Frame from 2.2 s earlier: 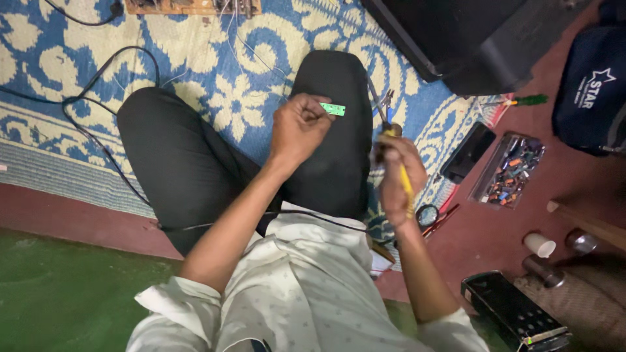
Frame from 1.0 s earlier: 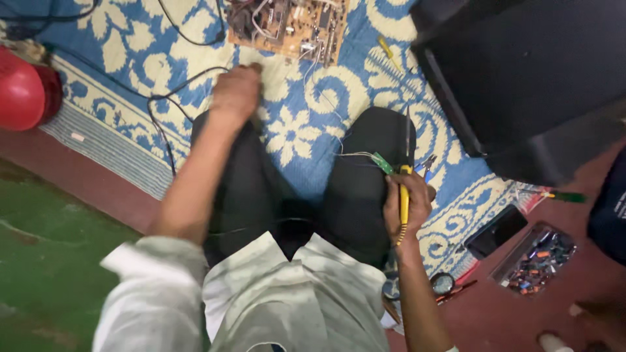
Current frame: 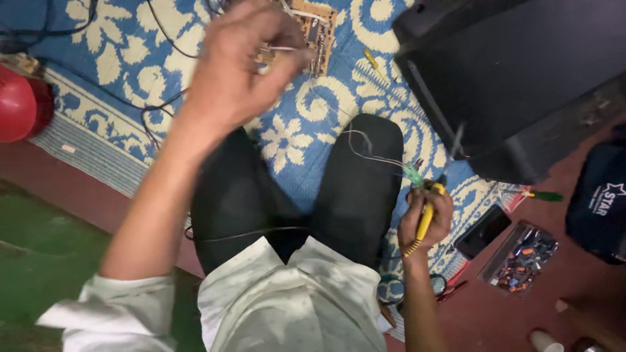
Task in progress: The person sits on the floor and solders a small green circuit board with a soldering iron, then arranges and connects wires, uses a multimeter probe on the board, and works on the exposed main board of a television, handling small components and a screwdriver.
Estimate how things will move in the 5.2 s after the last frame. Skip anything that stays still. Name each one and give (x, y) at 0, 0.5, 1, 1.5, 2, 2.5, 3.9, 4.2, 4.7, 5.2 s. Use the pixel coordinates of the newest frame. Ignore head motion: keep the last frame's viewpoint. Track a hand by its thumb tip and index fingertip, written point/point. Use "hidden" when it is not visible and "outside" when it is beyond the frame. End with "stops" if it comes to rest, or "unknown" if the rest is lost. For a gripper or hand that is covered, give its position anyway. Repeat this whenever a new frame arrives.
yellow soldering iron: (432, 198) (470, 224) (403, 188) (386, 184) (378, 185) (372, 185) (387, 253) (386, 249) (382, 252) (378, 248)
small green circuit board: (414, 176) (454, 194) (378, 174) (363, 172) (360, 179) stops
piece of solder wire: (282, 49) (240, 58) (345, 149) (354, 179) (341, 176) stops
left hand: (307, 53)/(295, 44) (280, 63)/(262, 63) (347, 170)/(345, 158) (347, 184)/(349, 177) stops
right hand: (418, 191)/(424, 193) (455, 210)/(468, 217) (388, 188)/(397, 187) (371, 184)/(382, 180) (363, 186)/(373, 182) (356, 187)/(368, 182) (386, 254)/(390, 246) (385, 246)/(387, 240) (378, 249)/(380, 243) (376, 247)/(379, 239)

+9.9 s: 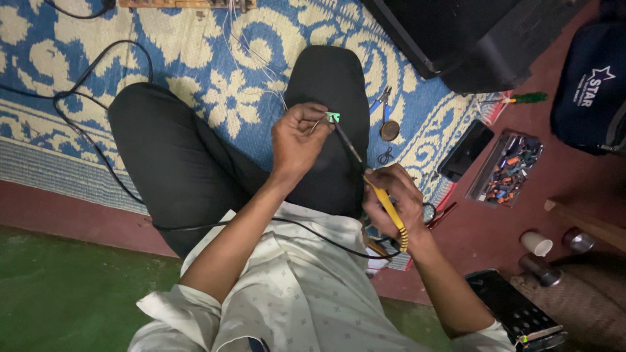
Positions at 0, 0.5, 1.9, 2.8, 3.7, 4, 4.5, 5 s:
yellow soldering iron: (375, 185) (375, 184) (419, 158) (8, 222) outside outside stops
small green circuit board: (333, 117) (335, 117) (335, 108) (190, 173) hidden hidden hidden hidden
left hand: (327, 122)/(325, 112) (328, 121)/(327, 112) (333, 113)/(328, 109) (14, 208)/(23, 196) (4, 191)/outside outside outside outside
right hand: (370, 186)/(370, 172) (373, 186)/(370, 173) (423, 162)/(427, 146) (22, 224)/outside (190, 139)/(185, 136) (201, 130)/(196, 125) (121, 90)/(122, 84) outside

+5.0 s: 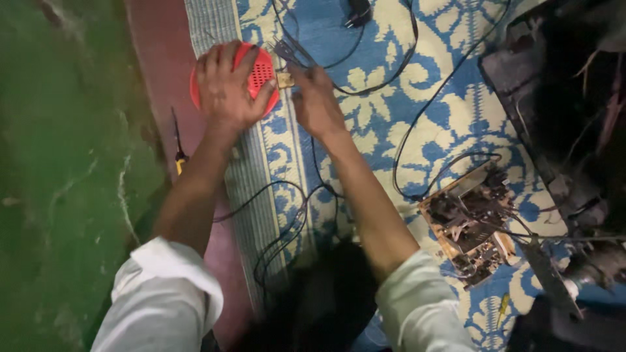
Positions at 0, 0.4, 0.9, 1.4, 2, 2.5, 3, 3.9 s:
beige power plug: (285, 79) (294, 98) (291, 105) stops
dark grey power plug with cord: (285, 51) (285, 51) (294, 58) (292, 83) stops
black power adapter: (358, 12) (358, 12) (358, 12) (358, 12) (358, 12) (358, 12) (358, 12) (313, 41)
right hand: (286, 84)/(278, 45) (282, 93)/(273, 76) (299, 49)/(296, 42) (308, 80)/(297, 77) (315, 82)/(296, 67) (308, 77)/(287, 64) (295, 81)/(286, 65) (298, 27)/(309, 14)

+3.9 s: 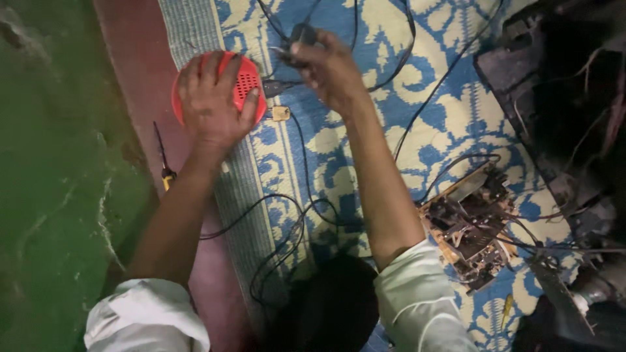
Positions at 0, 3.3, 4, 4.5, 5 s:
black power adapter: (298, 44) (322, 44) stops
right hand: (280, 30)/(291, 14) (400, 344)/outside outside outside outside

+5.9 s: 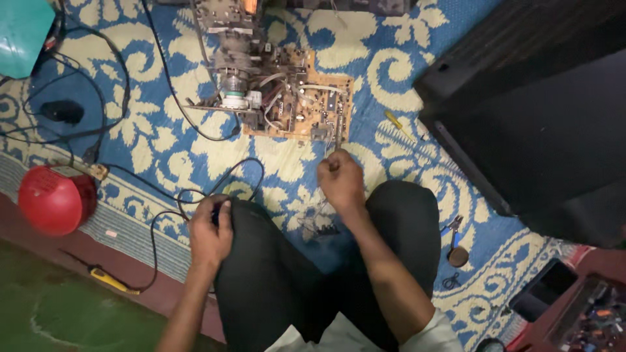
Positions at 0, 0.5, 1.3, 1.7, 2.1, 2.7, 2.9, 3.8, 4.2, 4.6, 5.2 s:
black television power cord: (235, 131) (229, 132) (164, 128) (161, 130) (147, 105) (160, 111) (164, 111) (180, 110) (187, 110) stops
television main circuit board: (296, 101) (296, 101) (296, 101) (296, 101) (296, 101) (296, 101) (297, 98) (305, 105) (332, 103) (326, 86) (311, 81)
left hand: (224, 203)/(224, 198) (225, 147)/(224, 131) (158, 130)/(151, 129) (152, 133)/(146, 130) (134, 110)/(130, 100) (157, 127)/(150, 111) (221, 146)/(224, 139) (256, 139)/(258, 126) (279, 145)/(282, 129) (260, 113)/(261, 104) (240, 98)/(244, 96)
right hand: (322, 166)/(327, 167) (345, 155)/(350, 158) (357, 149)/(358, 148) (365, 149)/(366, 147) (378, 144)/(380, 143) (391, 135)/(390, 147) (374, 129)/(377, 129) (356, 122)/(366, 119) (389, 135)/(400, 127) (399, 82)/(408, 94) (369, 76)/(381, 84)

